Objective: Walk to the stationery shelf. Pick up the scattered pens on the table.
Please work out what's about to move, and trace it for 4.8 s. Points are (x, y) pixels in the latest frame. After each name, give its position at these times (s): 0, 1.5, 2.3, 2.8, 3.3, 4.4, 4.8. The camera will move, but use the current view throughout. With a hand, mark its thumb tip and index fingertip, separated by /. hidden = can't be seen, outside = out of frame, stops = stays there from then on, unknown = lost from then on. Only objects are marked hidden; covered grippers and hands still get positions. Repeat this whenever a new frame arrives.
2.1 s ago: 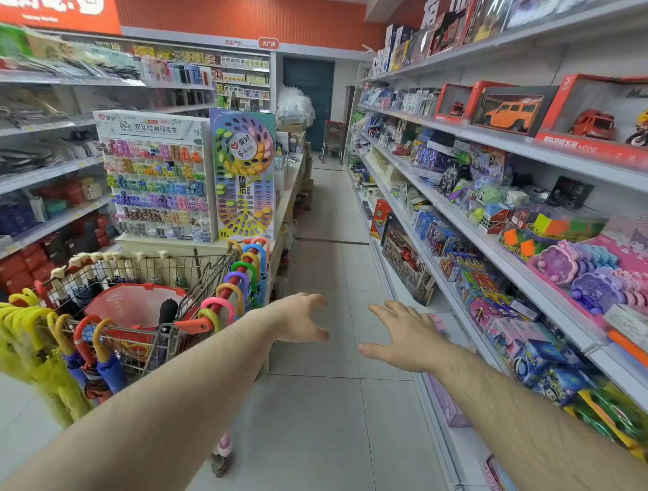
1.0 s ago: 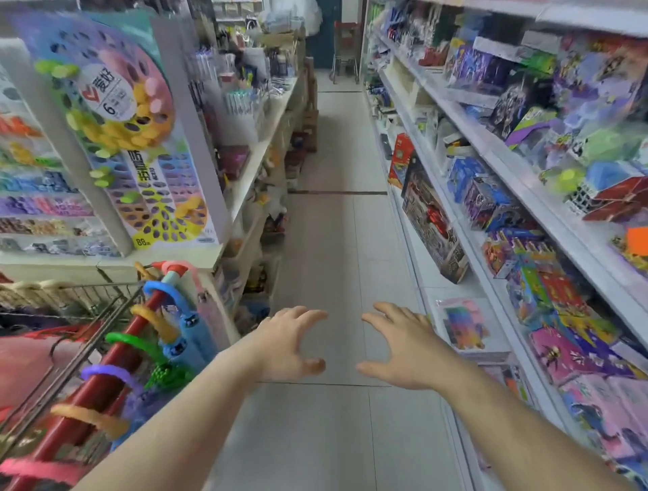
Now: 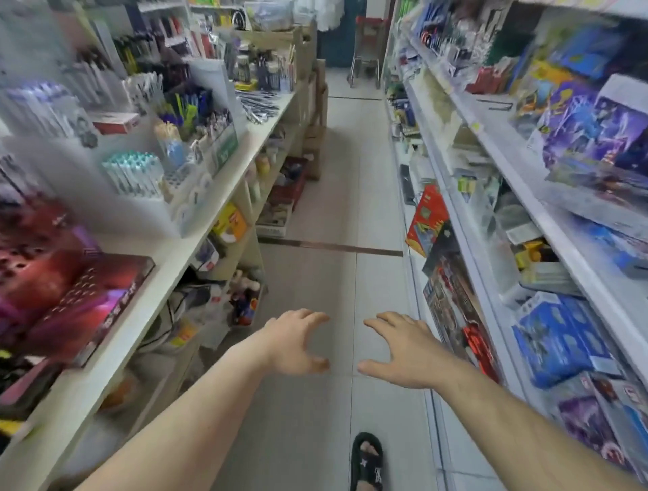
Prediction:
bunch of packaged pen refills: hidden (228, 120) (228, 120) (228, 120) (228, 120) (219, 99) (213, 79)
left hand: (328, 361)/(328, 311) (279, 107)/(270, 99) (248, 109)/(226, 103) (245, 114)/(217, 116) (241, 115)/(215, 120) (227, 101)/(222, 100) (222, 80)/(213, 78)
right hand: (358, 362)/(364, 319) (285, 106)/(275, 97) (256, 109)/(243, 99) (253, 111)/(235, 102) (252, 104)/(235, 101) (230, 106)/(220, 104) (228, 83)/(221, 85)

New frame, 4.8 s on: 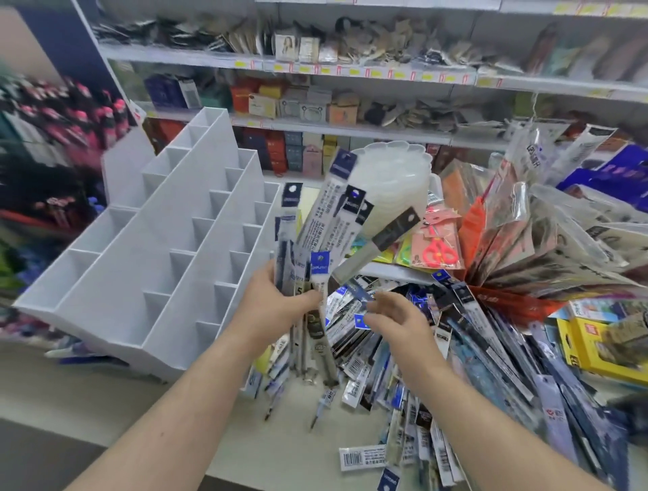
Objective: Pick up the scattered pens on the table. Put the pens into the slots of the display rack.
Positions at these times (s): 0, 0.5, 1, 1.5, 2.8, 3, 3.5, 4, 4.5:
bunch of packaged pen refills: (312, 273) (336, 311) (325, 331) (260, 304) (299, 334) (296, 322) (293, 313) (235, 294) (217, 283)
clear refill pack with blue header: hidden hidden hidden hidden (326, 323) (346, 300) (329, 280) (378, 261) (346, 265)
refill pack with blue ends: hidden hidden hidden hidden (289, 302) (288, 296) (241, 294) (238, 269) (152, 256)
cream 0.5 refill pack: hidden hidden hidden (256, 310) hidden hidden (279, 315) (222, 296) (205, 285)
left hand: (322, 298)/(314, 274) (348, 338)/(346, 300) (348, 353)/(344, 329) (285, 321)/(288, 293) (314, 342)/(333, 319) (312, 334)/(331, 312) (322, 318)/(328, 299) (262, 290)/(260, 281) (252, 285)/(239, 272)
right hand: (356, 317)/(364, 294) (331, 333)/(330, 296) (332, 329)/(313, 306) (289, 341)/(287, 307) (313, 302)/(320, 307) (339, 276)/(335, 278) (300, 273)/(299, 280) (355, 230)/(356, 240) (347, 242)/(336, 251)

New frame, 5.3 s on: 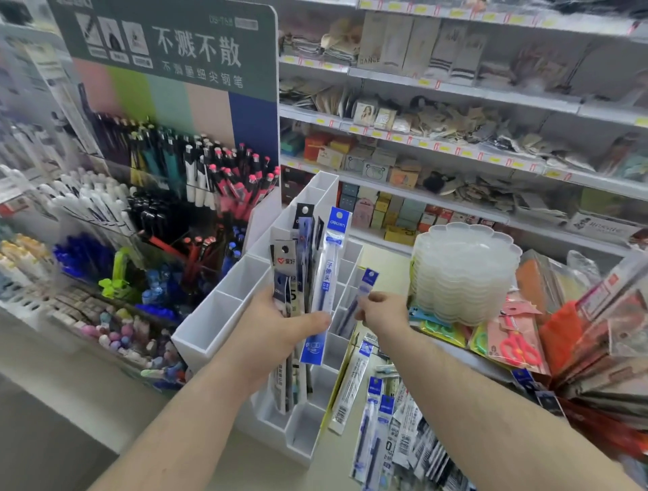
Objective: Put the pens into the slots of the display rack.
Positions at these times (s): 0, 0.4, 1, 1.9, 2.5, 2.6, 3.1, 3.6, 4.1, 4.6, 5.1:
bunch of packaged pen refills: (294, 309) (301, 301) (305, 288) (306, 290) (324, 304) (324, 301) (331, 304) (344, 287) (347, 302) (336, 306) (344, 310)
clear refill pack with blue header: (356, 304) (354, 301) (348, 294) stops
refill pack with blue ends: (326, 285) (306, 265) (378, 201) (351, 213) stops
white refill pack with black header: hidden hidden hidden hidden (362, 286) (370, 289) (380, 292) (426, 288) (432, 319) (406, 317) (408, 303)
translucent light blue refill pack: hidden hidden hidden hidden hidden hidden (363, 263) (402, 268) (421, 301) (413, 297) (396, 314)
gray and black refill pack: hidden hidden hidden hidden (336, 284) (337, 286) (341, 296) (355, 283) (371, 288) (389, 301) hidden
cream 0.5 refill pack: (287, 309) (294, 301) (300, 288) (296, 291) (315, 305) (312, 302) (318, 305) (329, 286) (337, 298) (330, 304) (339, 309)
left hand: (331, 319)/(320, 291) (335, 305)/(328, 279) (338, 289)/(332, 274) (333, 295)/(330, 277) (348, 314)/(350, 287) (349, 311)/(351, 287) (345, 317)/(345, 293) (357, 291)/(366, 279) (375, 309)/(371, 289) (372, 306)/(365, 288) (375, 318)/(378, 295)
right hand: (358, 299)/(354, 303) (338, 276)/(334, 281) (375, 219)/(375, 220) (362, 239)/(366, 231) (348, 272)/(339, 271) (357, 274)/(348, 272) (360, 275)/(354, 271) (404, 259)/(401, 264) (407, 269)/(388, 274) (382, 282)/(381, 282) (380, 275)/(366, 289)

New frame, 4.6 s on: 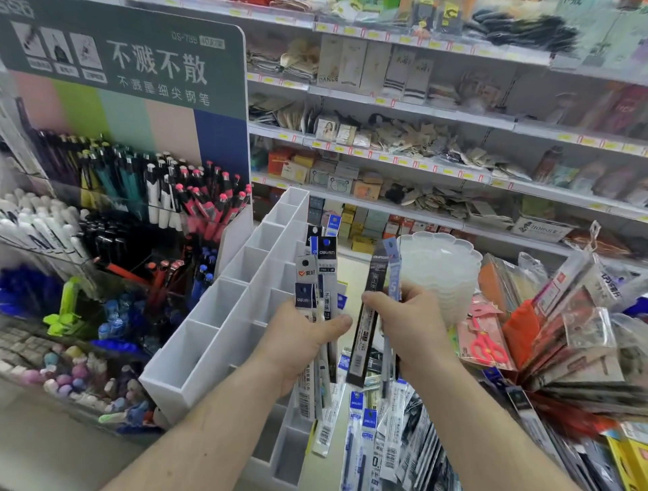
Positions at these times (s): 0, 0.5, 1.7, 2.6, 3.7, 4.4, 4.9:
bunch of packaged pen refills: (316, 324) (325, 327) (319, 321) (248, 220) (264, 238) (238, 246) (280, 251)
white refill pack with black header: (387, 329) (388, 315) (403, 317) (348, 148) (307, 158) stops
translucent light blue refill pack: (392, 309) (370, 321) (356, 303) (286, 155) (358, 177) (301, 311) (311, 301)
gray and black refill pack: (369, 314) hidden (346, 278) (258, 162) (288, 222) (264, 233) (315, 235)
cream 0.5 refill pack: (310, 322) (320, 327) (317, 319) (243, 218) (260, 240) (232, 242) (276, 243)
left hand: (352, 321)/(344, 303) (357, 333)/(357, 309) (348, 332)/(354, 306) (290, 220)/(284, 200) (288, 250)/(291, 231) (270, 260)/(277, 246) (318, 268)/(323, 233)
right hand: (361, 296)/(359, 295) (359, 289)/(346, 304) (400, 296)/(360, 285) (347, 150)/(343, 155) (375, 176)/(375, 184) (304, 310)/(304, 316) (316, 226)/(314, 237)

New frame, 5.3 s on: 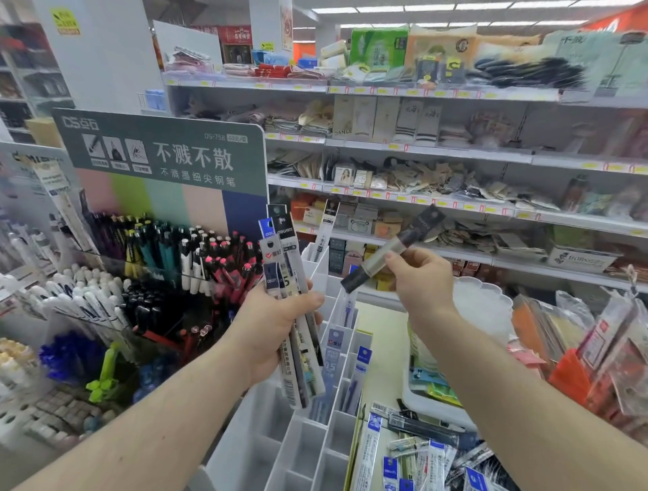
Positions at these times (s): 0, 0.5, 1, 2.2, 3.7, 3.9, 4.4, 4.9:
bunch of packaged pen refills: (291, 304) (295, 311) (310, 324) (331, 342) (369, 331) (381, 332) (372, 340) (368, 342)
gray and black refill pack: (393, 249) (343, 265) stops
white refill pack with navy header: hidden hidden hidden (337, 342) (438, 306) (422, 306) (437, 324) (455, 338)
cream 0.5 refill pack: (285, 302) (292, 304) (309, 320) (363, 335) (457, 310) (431, 300) (454, 321) (489, 335)
left hand: (322, 297)/(313, 287) (327, 308)/(318, 291) (348, 328)/(344, 304) (357, 344)/(357, 330) (397, 354)/(395, 333) (400, 373)/(423, 348) (390, 366)/(391, 345) (387, 340)/(388, 338)
right hand: (387, 253)/(383, 259) (345, 278)/(350, 268) (320, 325)/(323, 328) (342, 357)/(340, 361) (394, 327)/(404, 335) (372, 330)/(384, 325) (395, 342)/(408, 335) (417, 341)/(415, 343)

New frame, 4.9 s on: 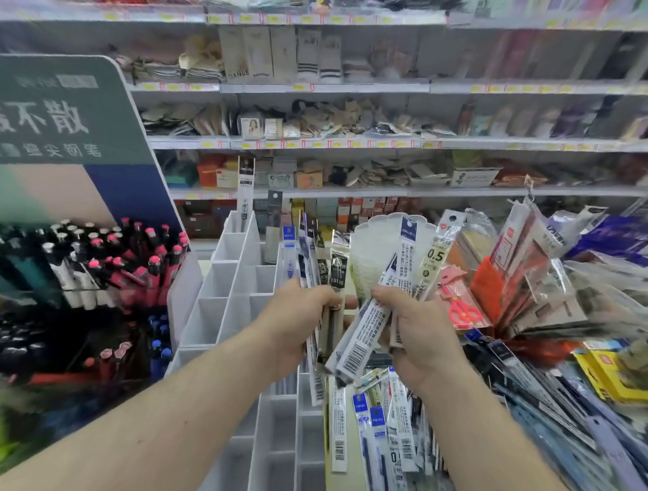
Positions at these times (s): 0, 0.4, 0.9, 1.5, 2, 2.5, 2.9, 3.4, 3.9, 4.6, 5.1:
bunch of packaged pen refills: (320, 304) (335, 297) (335, 287) (315, 276) (318, 280) (317, 280) (279, 271) (278, 271) (281, 273) (298, 286) (317, 296)
white refill pack with navy header: (403, 278) (411, 271) (388, 263) (383, 280) (354, 274) (350, 280) (369, 262) (333, 270) (311, 298) (320, 296) hidden
cream 0.5 refill pack: (432, 268) (443, 259) (416, 251) (408, 258) (381, 259) (382, 232) (393, 244) (345, 247) (313, 287) (367, 251) (381, 247)
left hand: (338, 297)/(338, 294) (367, 312)/(362, 298) (364, 302)/(355, 290) (337, 298)/(336, 279) (345, 295)/(339, 279) (342, 295)/(332, 278) (308, 269)/(298, 258) (305, 272)/(297, 262) (309, 274)/(299, 263) (328, 292)/(321, 280) (327, 303)/(344, 291)
right hand: (368, 291)/(367, 293) (376, 277)/(371, 275) (359, 259)/(353, 258) (382, 277)/(353, 279) (342, 276)/(333, 290) (347, 258)/(357, 270) (369, 256)/(370, 271) (334, 262)/(337, 275) (314, 314)/(318, 314) (326, 269)/(327, 275) (333, 281)/(347, 282)

